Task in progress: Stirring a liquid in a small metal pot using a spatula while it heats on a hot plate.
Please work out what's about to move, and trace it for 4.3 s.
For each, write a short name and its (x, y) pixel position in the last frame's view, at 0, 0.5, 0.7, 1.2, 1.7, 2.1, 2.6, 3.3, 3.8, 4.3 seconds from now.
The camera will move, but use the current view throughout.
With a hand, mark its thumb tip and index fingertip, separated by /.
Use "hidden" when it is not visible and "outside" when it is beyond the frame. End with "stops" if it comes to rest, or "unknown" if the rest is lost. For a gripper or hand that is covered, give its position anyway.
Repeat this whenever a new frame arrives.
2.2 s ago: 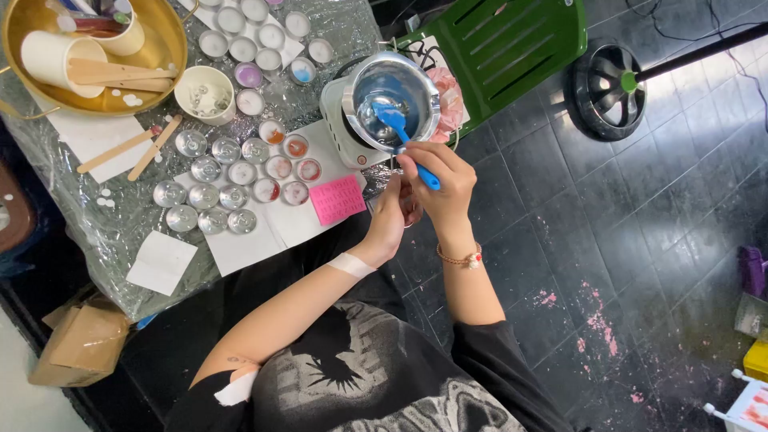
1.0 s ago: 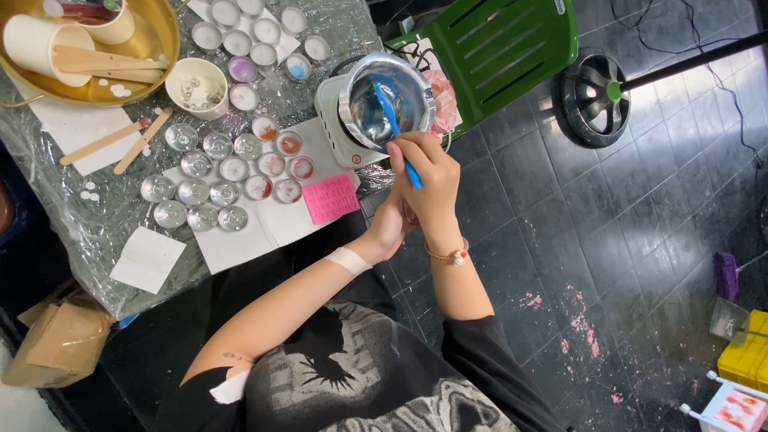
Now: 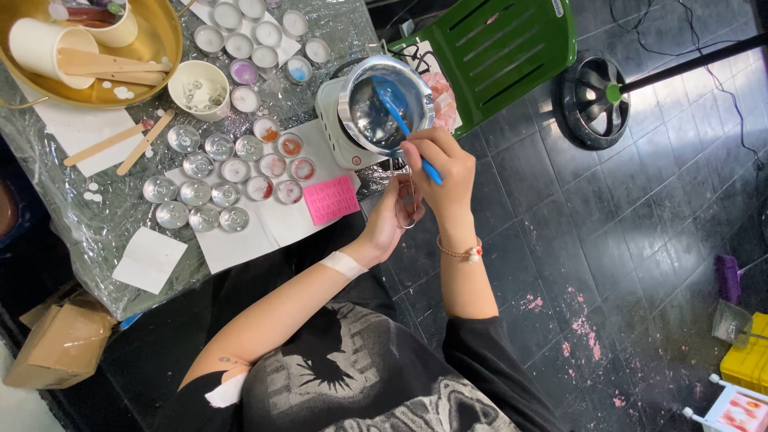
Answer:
blue silicone spatula: (406, 131) (405, 141) (408, 138) (422, 140) (404, 112) (408, 114) (406, 130) (411, 104) (404, 100) (406, 94)
small metal pot with wire handle: (386, 106) (384, 101) (377, 101) (382, 100) (378, 94) (378, 96) (371, 101) (367, 100) (369, 89) (370, 86)
left hand: (392, 177)/(416, 184) (381, 171)/(406, 182) (377, 173)/(402, 181) (375, 167)/(383, 174) (346, 156)/(334, 133) (329, 147)/(312, 120) (304, 115)/(288, 74) (293, 88)/(289, 56) (301, 92)/(290, 56) (302, 95)/(291, 60)
right hand: (404, 143)/(408, 144) (415, 144)/(414, 148) (417, 138)/(416, 143) (432, 122)/(426, 141) (411, 102)/(409, 120) (415, 101)/(411, 117) (419, 113)/(412, 136) (434, 104)/(421, 108) (422, 97)/(412, 103) (426, 79)/(413, 96)

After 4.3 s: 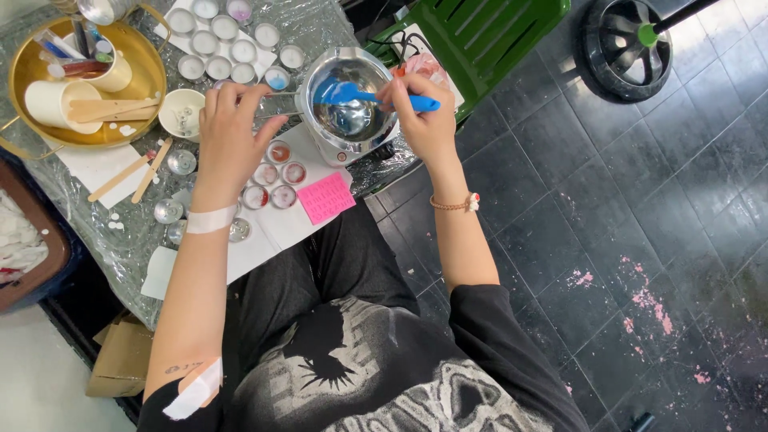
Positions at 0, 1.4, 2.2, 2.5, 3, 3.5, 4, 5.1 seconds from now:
blue silicone spatula: (379, 98) (393, 98) (379, 100) (398, 110) (380, 93) (385, 93) (381, 105) (386, 109)
right hand: (395, 80)/(387, 99) (401, 68)/(394, 87) (394, 83)/(390, 104) (413, 84)/(403, 105) (401, 75)/(392, 93) (410, 75)/(396, 92) (404, 94)/(389, 106) (417, 90)/(394, 107)

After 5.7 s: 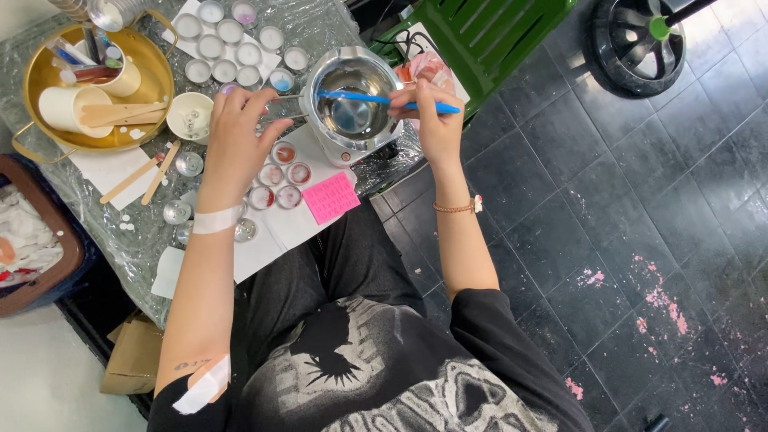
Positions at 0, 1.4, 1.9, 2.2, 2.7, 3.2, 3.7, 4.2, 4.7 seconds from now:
blue silicone spatula: (389, 102) (395, 98) (396, 107) (396, 112) (412, 105) (402, 135) (360, 134) (347, 135) (355, 127)
left hand: (290, 124)/(275, 96) (295, 124)/(280, 95) (294, 123)/(280, 95) (292, 123)/(279, 96) (287, 118)/(275, 88) (339, 186)/(332, 181) (381, 188)/(384, 183) (386, 182)/(386, 183) (387, 182)/(390, 180)
right hand: (423, 82)/(398, 101) (428, 80)/(405, 101) (422, 86)/(403, 110) (415, 94)/(403, 118) (426, 92)/(416, 105) (408, 145)/(411, 143) (379, 127)/(369, 139) (371, 138)/(362, 147) (379, 124)/(366, 135)

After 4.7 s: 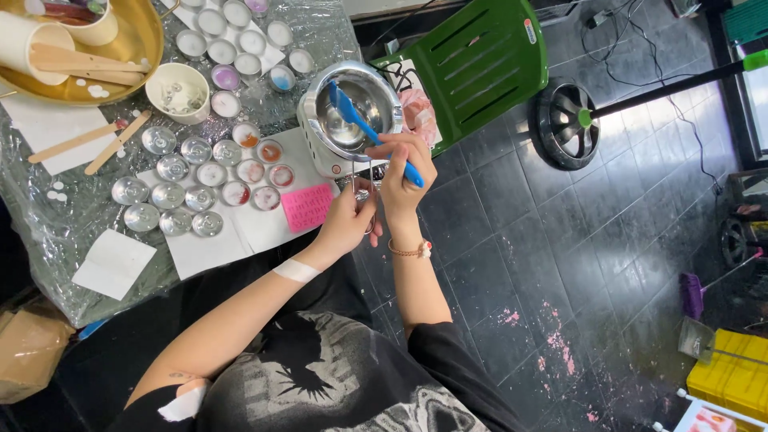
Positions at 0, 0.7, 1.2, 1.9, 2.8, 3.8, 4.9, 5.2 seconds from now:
blue silicone spatula: (373, 137) (373, 131) (371, 139) (372, 135) (375, 134) (380, 141) (386, 126) (390, 127)
right hand: (401, 140)/(380, 147) (394, 140)/(379, 148) (393, 148)/(377, 155) (391, 143)/(376, 149) (387, 146)/(379, 150) (398, 133)/(389, 148) (383, 130)/(386, 135) (389, 129)/(392, 134)

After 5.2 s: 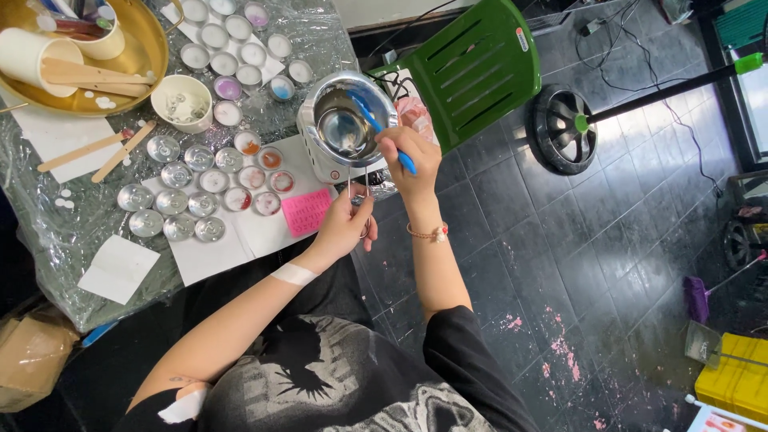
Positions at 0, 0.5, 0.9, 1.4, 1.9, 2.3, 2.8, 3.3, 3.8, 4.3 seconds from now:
blue silicone spatula: (382, 132) (393, 151) (390, 155) (386, 148) (384, 146) (382, 139) (387, 142) (383, 134) (375, 136) (403, 96)
left hand: (373, 198)/(374, 199) (388, 193)/(392, 195) (393, 195)/(394, 195) (391, 195)/(394, 194) (388, 192)/(393, 195) (389, 192)/(394, 194) (386, 193)/(392, 194) (384, 194)/(391, 197) stops
right hand: (381, 134)/(384, 139) (406, 151)/(407, 145) (392, 173)/(402, 170) (389, 167)/(397, 164) (382, 171)/(386, 168) (384, 164)/(390, 161) (386, 165)/(392, 162) (387, 157)/(391, 153) (395, 155)/(392, 155) (418, 108)/(419, 101)

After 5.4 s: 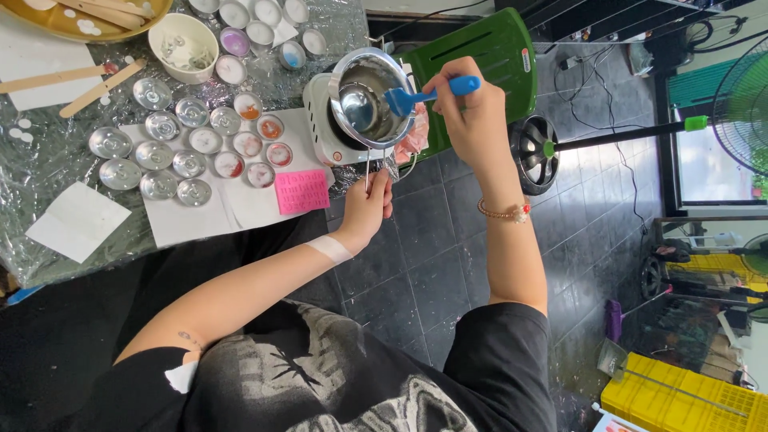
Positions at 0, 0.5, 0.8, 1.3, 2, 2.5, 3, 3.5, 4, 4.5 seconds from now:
blue silicone spatula: (431, 95) (434, 97) (426, 108) (410, 122) (431, 111) (426, 127) (417, 139) (412, 132) (438, 138) (419, 123)
left hand: (385, 172)/(388, 193) (386, 171)/(388, 194) (384, 171)/(385, 194) (382, 173)/(383, 195) (368, 177)/(369, 198) (326, 156)/(318, 150) (296, 91)/(290, 81) (311, 101)/(289, 97) (335, 157)/(316, 154) (358, 200)/(360, 186)
right hand: (438, 80)/(440, 80) (442, 70)/(443, 79) (435, 82)/(437, 91) (423, 91)/(416, 104) (441, 72)/(437, 90) (451, 109)/(444, 123) (448, 130)/(423, 142) (445, 136)/(417, 143) (458, 130)/(444, 134) (440, 121)/(433, 118)

